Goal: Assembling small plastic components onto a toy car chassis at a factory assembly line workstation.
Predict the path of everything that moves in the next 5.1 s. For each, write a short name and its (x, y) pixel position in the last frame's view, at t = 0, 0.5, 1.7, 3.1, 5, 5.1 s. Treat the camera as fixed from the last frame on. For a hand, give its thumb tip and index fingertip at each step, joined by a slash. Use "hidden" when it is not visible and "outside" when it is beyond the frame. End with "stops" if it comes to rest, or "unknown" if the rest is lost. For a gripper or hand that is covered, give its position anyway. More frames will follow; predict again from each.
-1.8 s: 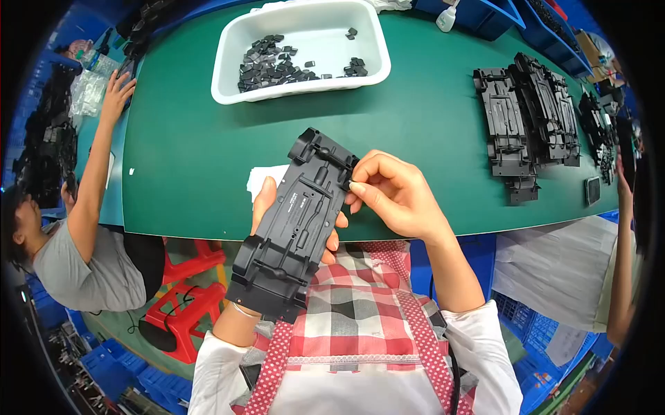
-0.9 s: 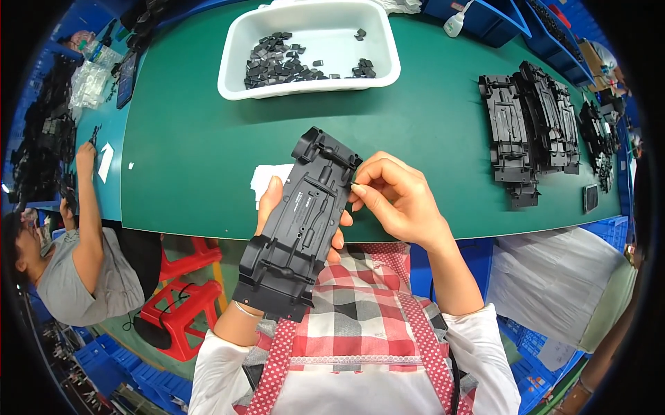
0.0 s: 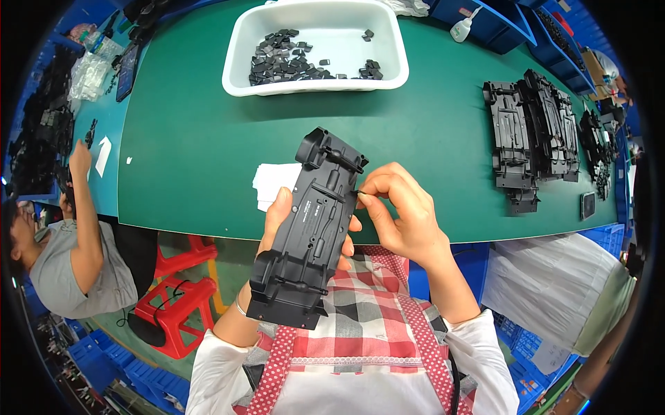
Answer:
black toy car chassis: (311, 227) (313, 223) (317, 228) (324, 202) (479, 128) (479, 128)
left hand: (272, 181)/(346, 196) (267, 217)/(345, 221) (279, 191)/(351, 208) (277, 179)/(338, 164) (187, 183)/(204, 158) (183, 182)/(199, 159)
right hand: (366, 196)/(372, 192) (364, 212)/(373, 195) (368, 202)/(373, 188) (383, 228)/(370, 200) (466, 160)/(476, 157) (451, 167)/(462, 157)

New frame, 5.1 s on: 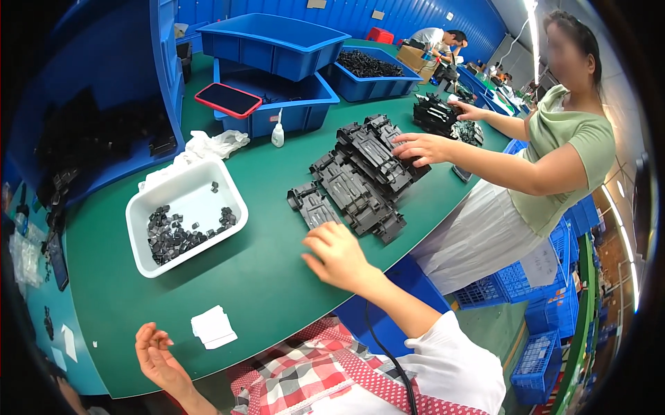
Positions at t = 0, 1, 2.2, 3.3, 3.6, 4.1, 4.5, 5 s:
black toy car chassis: (316, 211) (323, 192) (342, 185) stops
black toy car chassis: hidden hidden hidden hidden hidden (128, 235) (181, 302) (213, 348)
left hand: (150, 347)/(151, 328) (140, 338)/(134, 333) (117, 304)/(101, 290) (148, 159)/(151, 139) (122, 145)/(118, 134) (113, 296)/(110, 264) (173, 355)/(165, 322) (160, 354)/(173, 318)
right hand: (314, 249)/(315, 239) (324, 224)/(320, 219) (224, 254)/(233, 246) (254, 251)/(249, 247) (251, 244)/(247, 240) (210, 267)/(202, 263) (203, 294)/(193, 271) (229, 255)/(219, 276)

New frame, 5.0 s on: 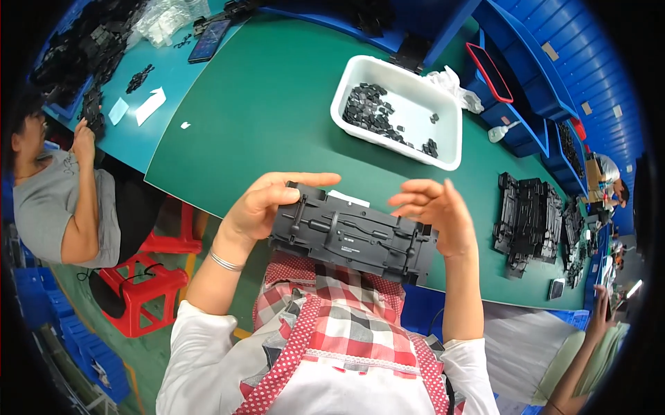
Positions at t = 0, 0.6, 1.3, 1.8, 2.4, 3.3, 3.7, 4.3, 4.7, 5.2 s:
black toy car chassis: (351, 236) (325, 205) (287, 206) stops
small black plastic tab: hidden hidden hidden (408, 179) (364, 211) (347, 216) (348, 217) (349, 217) (348, 219) (360, 208)
left hand: (293, 193)/(331, 175) (292, 193)/(348, 187) (255, 182)/(301, 177) (255, 179)/(306, 181) (257, 183)/(311, 187) stops
right hand: (445, 182)/(407, 185) (367, 232)/(361, 222) (410, 124)/(414, 123) (412, 176)/(408, 171) (370, 213)/(365, 203) (356, 220)/(353, 215) (356, 221)/(353, 216) (358, 221)/(354, 216) (357, 222)/(352, 216) (367, 207)/(364, 203)

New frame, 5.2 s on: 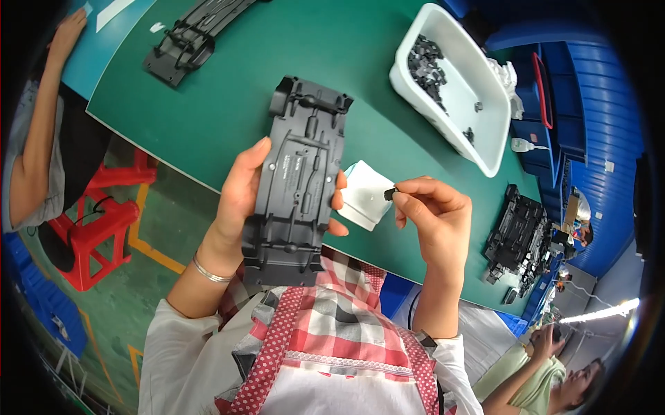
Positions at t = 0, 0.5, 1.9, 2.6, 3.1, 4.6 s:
black toy car chassis: (298, 182) (302, 183) (298, 182) (297, 182) (296, 183) (314, 196)
small black plastic tab: (390, 194) (401, 173) (316, 113) (315, 115) (314, 116) (324, 155)
left hand: (263, 135)/(337, 152) (264, 138)/(342, 163) (268, 134)/(338, 171) (269, 134)/(339, 170) (268, 136)/(339, 170) (290, 179)/(346, 188)
right hand: (399, 196)/(396, 190) (410, 176)/(410, 164) (334, 123)/(326, 114) unknown

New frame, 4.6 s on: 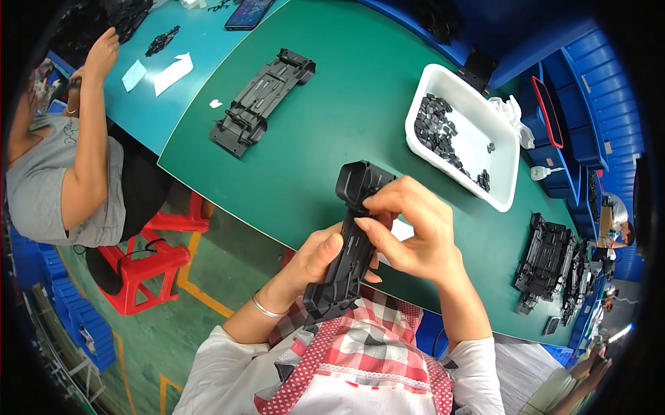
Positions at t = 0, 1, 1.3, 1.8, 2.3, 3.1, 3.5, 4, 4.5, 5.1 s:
black toy car chassis: (350, 241) (381, 281) (386, 280) (363, 262) (324, 238) (338, 241) (342, 238) stops
small black plastic tab: (490, 147) (490, 147) (490, 147) (490, 147) (476, 172) (440, 222) (401, 242) stops
left hand: (332, 228)/(376, 235) (339, 285)/(405, 273) (337, 262)/(414, 279) (314, 226)/(391, 267) (270, 211)/(352, 221) (281, 212)/(366, 236) (289, 207)/(370, 235) (293, 204)/(372, 231) stops
right hand: (366, 219)/(370, 202) outside outside (540, 364)/(545, 356) (491, 149)/(488, 144) (446, 223)/(443, 215) (409, 248)/(409, 242) (407, 249)/(407, 247) stops

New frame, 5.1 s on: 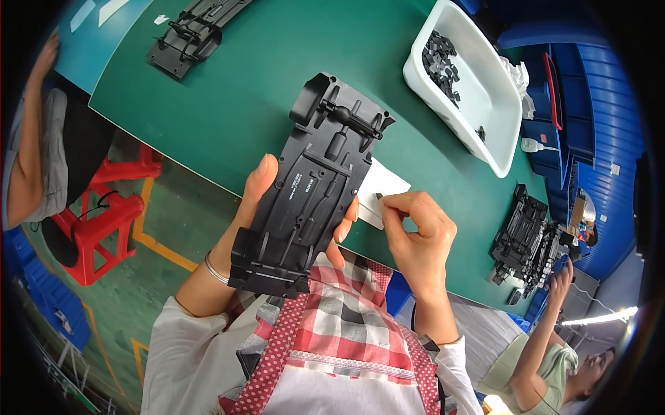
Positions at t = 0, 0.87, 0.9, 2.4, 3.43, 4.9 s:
black toy car chassis: (313, 185) (311, 190) (310, 190) (305, 189) hidden (318, 205)
small black plastic tab: (379, 196) (387, 155) (386, 154) (372, 154) (371, 155) (374, 195)
left hand: (247, 140)/(352, 186) (262, 136)/(352, 170) (262, 136)/(351, 169) (252, 131)/(349, 171) unknown
right hand: (390, 206)/(389, 204) (394, 165)/(394, 152) (392, 164)/(392, 151) (378, 165)/(377, 155) (380, 167)/(378, 159) (378, 214)/(390, 192)

